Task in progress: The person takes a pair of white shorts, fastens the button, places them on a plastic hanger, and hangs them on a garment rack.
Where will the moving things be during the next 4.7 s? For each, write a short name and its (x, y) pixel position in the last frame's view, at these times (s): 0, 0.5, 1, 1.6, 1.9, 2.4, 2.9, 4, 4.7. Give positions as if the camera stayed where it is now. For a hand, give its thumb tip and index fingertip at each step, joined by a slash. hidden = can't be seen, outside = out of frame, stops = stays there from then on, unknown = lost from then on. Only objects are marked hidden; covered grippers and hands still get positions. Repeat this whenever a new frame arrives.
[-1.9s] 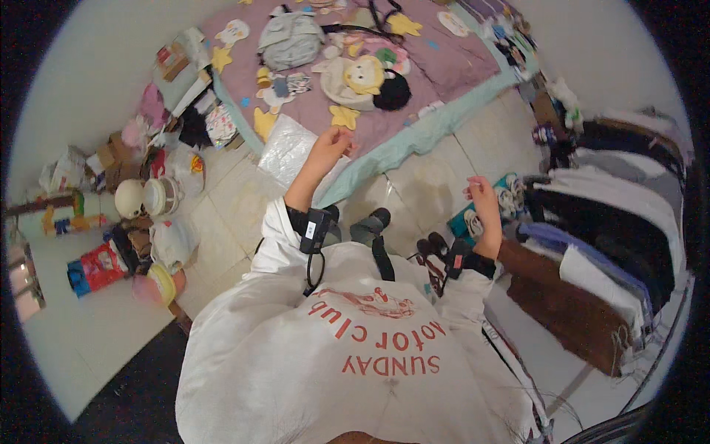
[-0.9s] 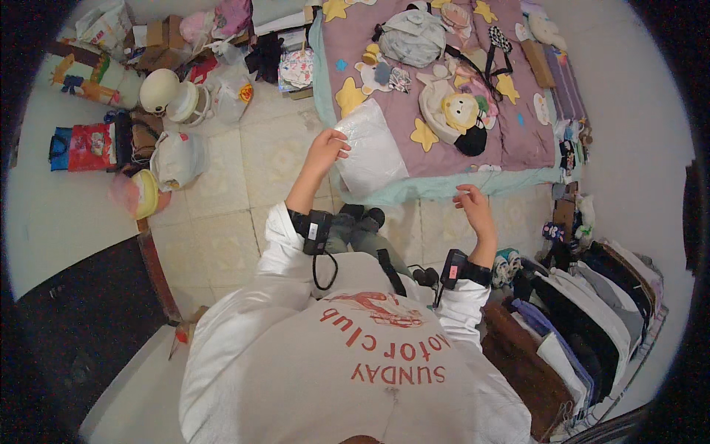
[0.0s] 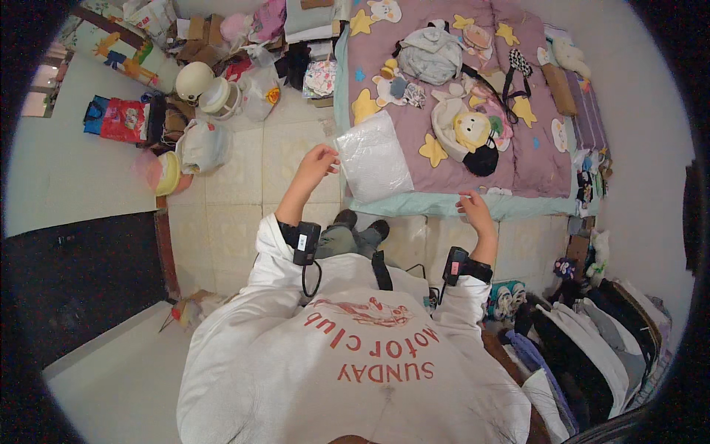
cream canvas shoulder bag: (446, 127) (446, 127) (446, 127) (446, 127) (446, 127) (446, 127) (446, 127) (424, 169) (419, 185)
left hand: (332, 155)/(334, 156) (337, 148)/(338, 146) (362, 124)/(365, 125) (346, 88)/(349, 92) (357, 97)/(359, 101) (370, 138)/(372, 140) (375, 178)/(375, 180) (409, 190)/(400, 193) (413, 197)/(415, 195)
right hand: (461, 198)/(458, 193) (466, 196)/(464, 191) (482, 213)/(481, 210) (439, 180)/(439, 178) (430, 193)/(430, 191) (442, 182)/(443, 178) (452, 172)/(454, 167) (410, 198)/(410, 189) (406, 219)/(404, 218)

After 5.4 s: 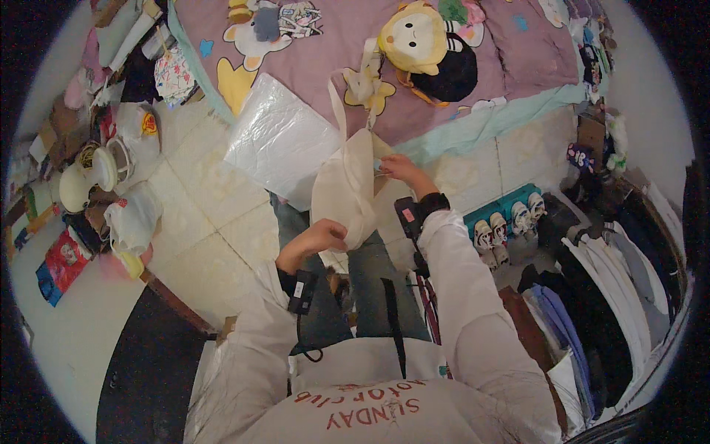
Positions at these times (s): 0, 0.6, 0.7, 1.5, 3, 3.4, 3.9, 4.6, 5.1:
cream canvas shoulder bag: (346, 191) (344, 200) (352, 193) (366, 182) (366, 183) (368, 188) (354, 186) (352, 191) (365, 206)
left hand: (342, 246)/(332, 242) (331, 239)/(334, 236) (323, 219)/(327, 215) (356, 184)/(352, 177) (338, 193)/(335, 180) (339, 186)/(338, 179) (329, 199)/(331, 196) (351, 227)/(358, 220) (332, 236)/(340, 222)
right hand: (382, 162)/(378, 163) (356, 173)/(358, 171) (356, 189)/(361, 185) (365, 226)/(368, 218) (353, 173)/(351, 171) (349, 173)/(345, 172) (377, 196)/(380, 194) (383, 193)/(385, 184) (403, 180)/(402, 173)

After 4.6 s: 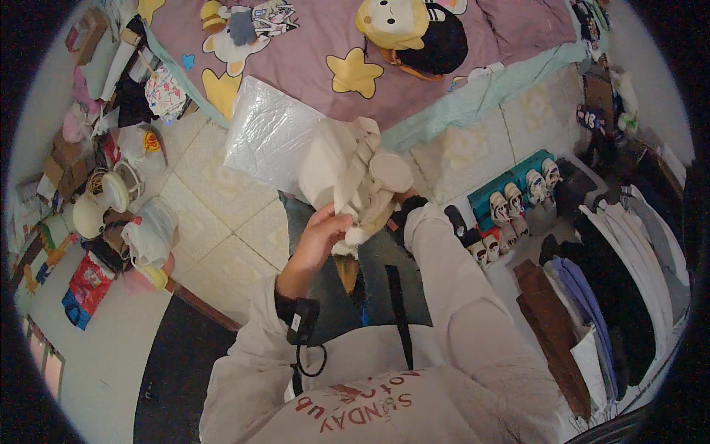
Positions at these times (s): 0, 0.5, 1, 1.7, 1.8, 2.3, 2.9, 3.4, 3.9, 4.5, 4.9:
cream canvas shoulder bag: (349, 180) (365, 193) (341, 169) (341, 162) (341, 163) (333, 160) (336, 160) (326, 162) (325, 163) (302, 147) (337, 147)
white plastic comb: hidden hidden (406, 153) (302, 84) (302, 84) (302, 84) (302, 84) (302, 84) (302, 84) (302, 84) hidden
left hand: (346, 218)/(355, 209) (331, 228)/(339, 213) (329, 192)/(333, 185) (320, 185)/(321, 185) (321, 188)/(321, 186) (318, 190)/(315, 190) (319, 193)/(318, 194) (250, 204)/(248, 214) (239, 198)/(244, 202) (200, 146)/(223, 152) (94, 187)/(206, 246)
right hand: (388, 176)/(389, 168) (406, 162)/(405, 154) (433, 157)/(437, 157) (336, 172)/(341, 166) (335, 179)/(341, 174) (328, 184)/(327, 185) (337, 176)/(341, 176) (433, 158)/(435, 163) (419, 163)/(419, 167) (391, 195)/(391, 196) (424, 195)/(435, 181)

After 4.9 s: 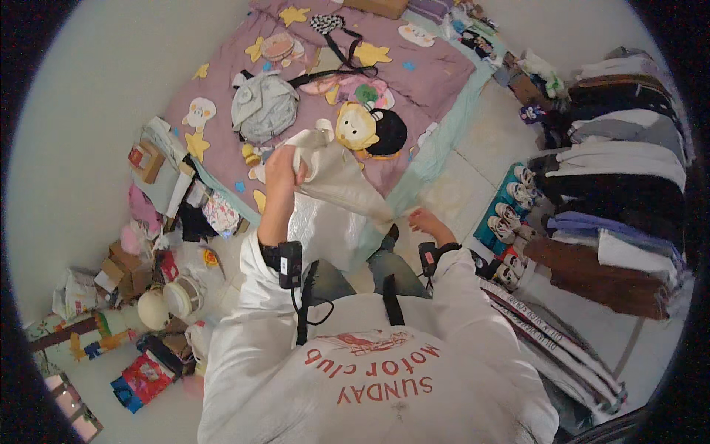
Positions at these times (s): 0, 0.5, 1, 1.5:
cream canvas shoulder bag: (336, 180) (281, 214) (278, 265) (380, 359)
left hand: (294, 142)/(306, 157) (257, 183)/(265, 195) (258, 237)/(262, 247) (424, 360)/(410, 356)
right hand: (405, 213)/(409, 205) (342, 189)/(345, 175) (462, 234)/(469, 224) (529, 319)/(520, 300)

